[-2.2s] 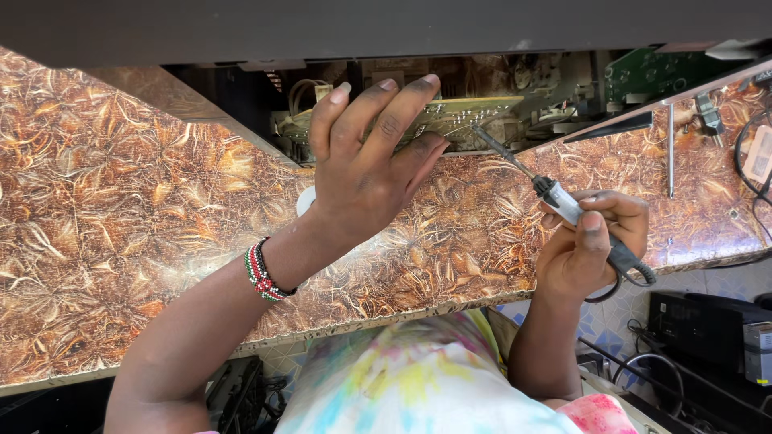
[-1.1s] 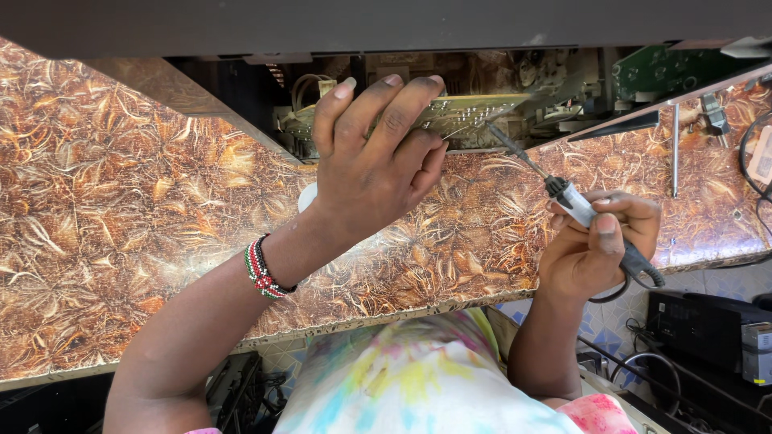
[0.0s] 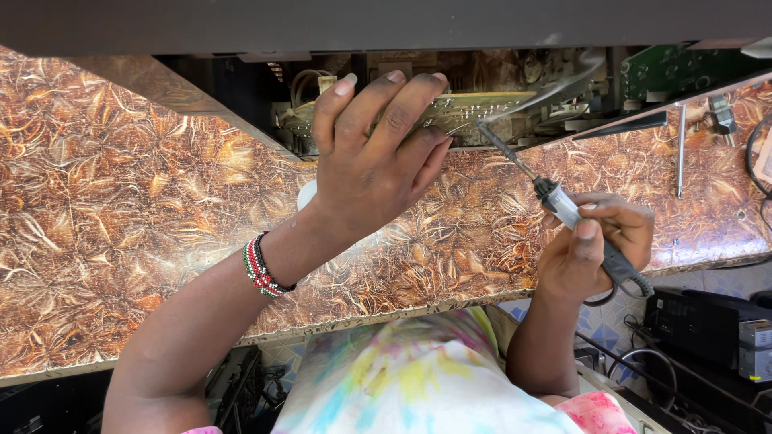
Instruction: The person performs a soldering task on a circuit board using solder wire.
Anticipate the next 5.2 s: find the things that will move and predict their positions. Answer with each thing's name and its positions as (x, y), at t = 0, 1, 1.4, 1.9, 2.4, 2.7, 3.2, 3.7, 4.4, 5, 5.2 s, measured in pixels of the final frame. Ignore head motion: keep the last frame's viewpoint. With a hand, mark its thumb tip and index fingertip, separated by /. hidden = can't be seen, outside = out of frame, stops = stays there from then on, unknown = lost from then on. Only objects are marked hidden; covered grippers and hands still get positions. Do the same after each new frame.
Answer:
soldering iron: (563, 207) (558, 206) (556, 204) (557, 204) (554, 205) (551, 204) (551, 205) (552, 204) (582, 216) (582, 215) (571, 229)
thin silver solder wire: (460, 127) (452, 128) (451, 128) (449, 131) (449, 128) (448, 128) (447, 127) (448, 125) (448, 137) (427, 156) (437, 164)
left hand: (444, 127)/(427, 139) (430, 122)/(419, 143) (436, 126)/(420, 143) (427, 130)/(418, 146) (433, 125)/(421, 140) (435, 125)/(420, 142) (431, 123)/(418, 142) (439, 122)/(420, 140) (440, 141)/(417, 145) (395, 141)/(443, 82) (391, 142)/(442, 84)
right hand: (590, 224)/(594, 217) (582, 218)/(586, 213) (583, 215)/(588, 212) (582, 216)/(586, 211) (581, 218)/(583, 214) (575, 218)/(580, 212) (574, 223)/(582, 214) (573, 222)/(582, 214) (618, 233)/(613, 221) (621, 229)/(613, 219) (605, 245)/(606, 231)

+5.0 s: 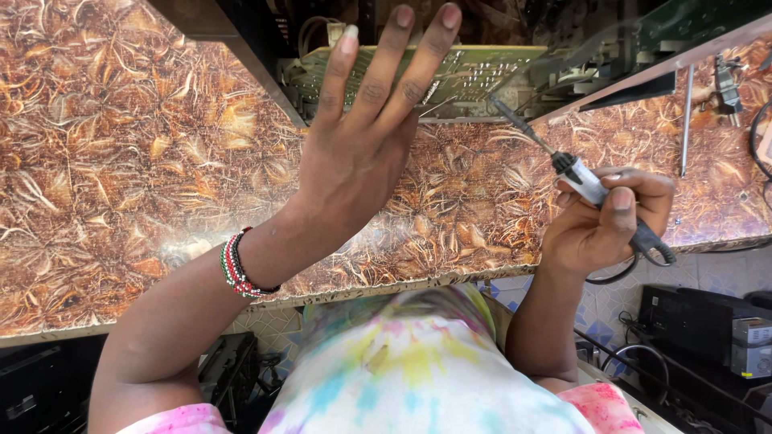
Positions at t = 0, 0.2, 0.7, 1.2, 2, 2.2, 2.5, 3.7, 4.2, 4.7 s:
soldering iron: (586, 182) (575, 197) (586, 204) (586, 202) (575, 207) (575, 205) (578, 200) (539, 185) stops
thin silver solder wire: (433, 108) (443, 117) (453, 120) (451, 124) (441, 148) (441, 145) (445, 143) (455, 118) stops
left hand: (401, 92)/(452, 29) (396, 94)/(451, 31) (427, 118)/(436, 101) (435, 142)/(410, 145) (433, 159)/(416, 154) (430, 157)/(414, 152) (436, 153)/(423, 157) (439, 136)/(445, 128) (438, 136)/(442, 128) (436, 134)/(438, 128)
right hand: (625, 193)/(617, 187) (609, 210)/(609, 199) (625, 220)/(616, 210) (624, 224)/(615, 214) (590, 223)/(601, 214) (593, 223)/(601, 209) (607, 208)/(602, 214) (548, 191)/(563, 191) (546, 187)/(560, 190) (555, 185)/(566, 187)

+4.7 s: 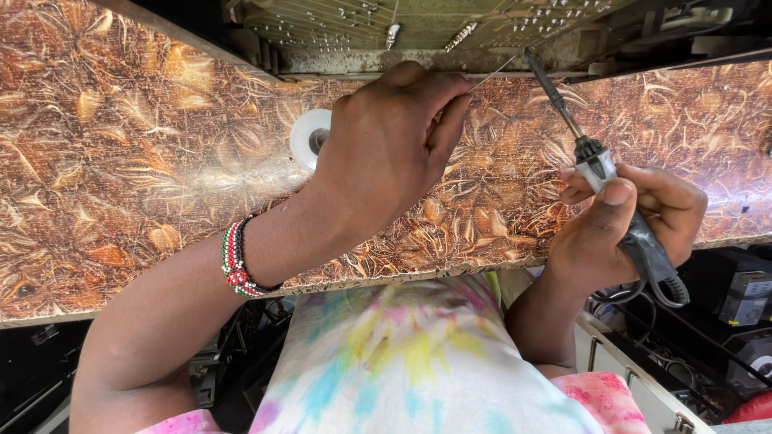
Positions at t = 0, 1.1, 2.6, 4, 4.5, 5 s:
soldering iron: (602, 175) (600, 175) (652, 200) (672, 217) (631, 202) (613, 176)
thin silver solder wire: (491, 74) (498, 70) (496, 75) (542, 102) (507, 77) (504, 68)
left hand: (462, 103)/(466, 92) (471, 101)/(473, 86) (473, 101)/(462, 92) (492, 148)/(544, 66) (485, 107)/(477, 91) (473, 101)/(469, 92)
right hand: (623, 187)/(630, 181) (622, 181)/(626, 177) (651, 215)/(672, 206) (704, 258)/(694, 222) (672, 216)/(655, 199) (631, 182)/(634, 163)

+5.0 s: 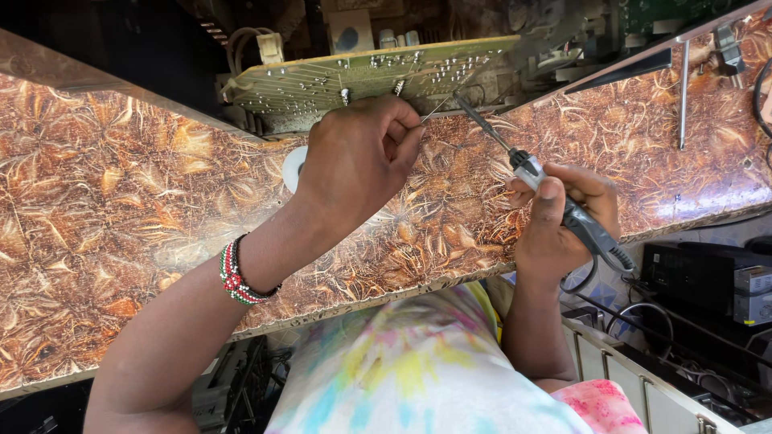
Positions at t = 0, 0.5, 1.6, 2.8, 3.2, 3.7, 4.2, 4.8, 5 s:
soldering iron: (536, 178) (535, 175) (538, 175) (520, 184) (518, 186) (560, 185) (540, 176) (532, 171) (530, 170)
right hand: (546, 180)/(551, 167) (548, 179)/(549, 165) (558, 179)/(559, 171) (517, 198)/(529, 192) (515, 198)/(523, 193) (576, 194)/(588, 188) (561, 181)/(563, 173) (548, 179)/(553, 170) (546, 177)/(553, 171)

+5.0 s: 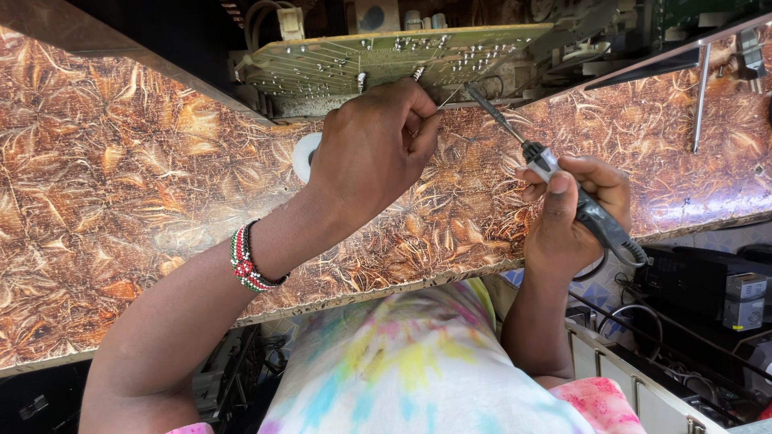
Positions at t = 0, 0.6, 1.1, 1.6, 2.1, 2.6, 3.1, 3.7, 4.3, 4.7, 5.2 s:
left hand: (431, 121)/(422, 128) (431, 120)/(423, 127) (424, 133)/(420, 132) (419, 127)/(420, 131) (429, 118)/(420, 132) (424, 121)/(418, 127) (429, 118)/(421, 124) (430, 118)/(424, 124) (434, 120)/(424, 127) (436, 116)/(430, 117) (437, 112)/(430, 111)

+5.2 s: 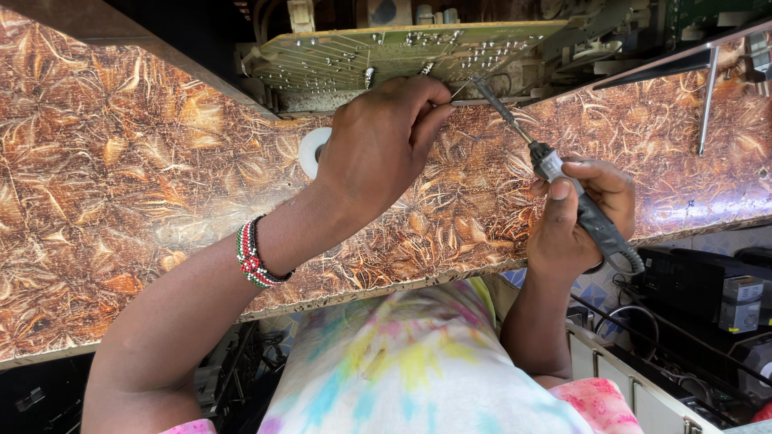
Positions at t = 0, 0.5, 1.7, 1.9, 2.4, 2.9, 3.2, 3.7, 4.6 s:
soldering iron: (554, 169) (552, 170) (548, 175) (544, 172) (538, 168) (538, 168) (538, 170) (533, 168) (532, 167)
thin silver solder wire: (460, 89) (459, 93) (454, 96) (452, 96) (448, 92) (448, 93) (448, 94) (446, 94) (443, 90)
left hand: (445, 109)/(438, 108) (443, 112)/(437, 117) (441, 116)/(429, 121) (435, 116)/(428, 122) (412, 131)/(424, 134) (428, 116)/(424, 123) (425, 122)/(421, 126) (423, 123)/(421, 126) (416, 120)/(421, 126)
right hand: (565, 180)/(574, 172) (561, 182)/(571, 174) (555, 186)/(568, 182) (553, 183)/(563, 177) (544, 181)/(555, 172) (542, 183)/(552, 173) (543, 183)/(552, 176) (537, 184)/(548, 173) (536, 182)/(547, 174)

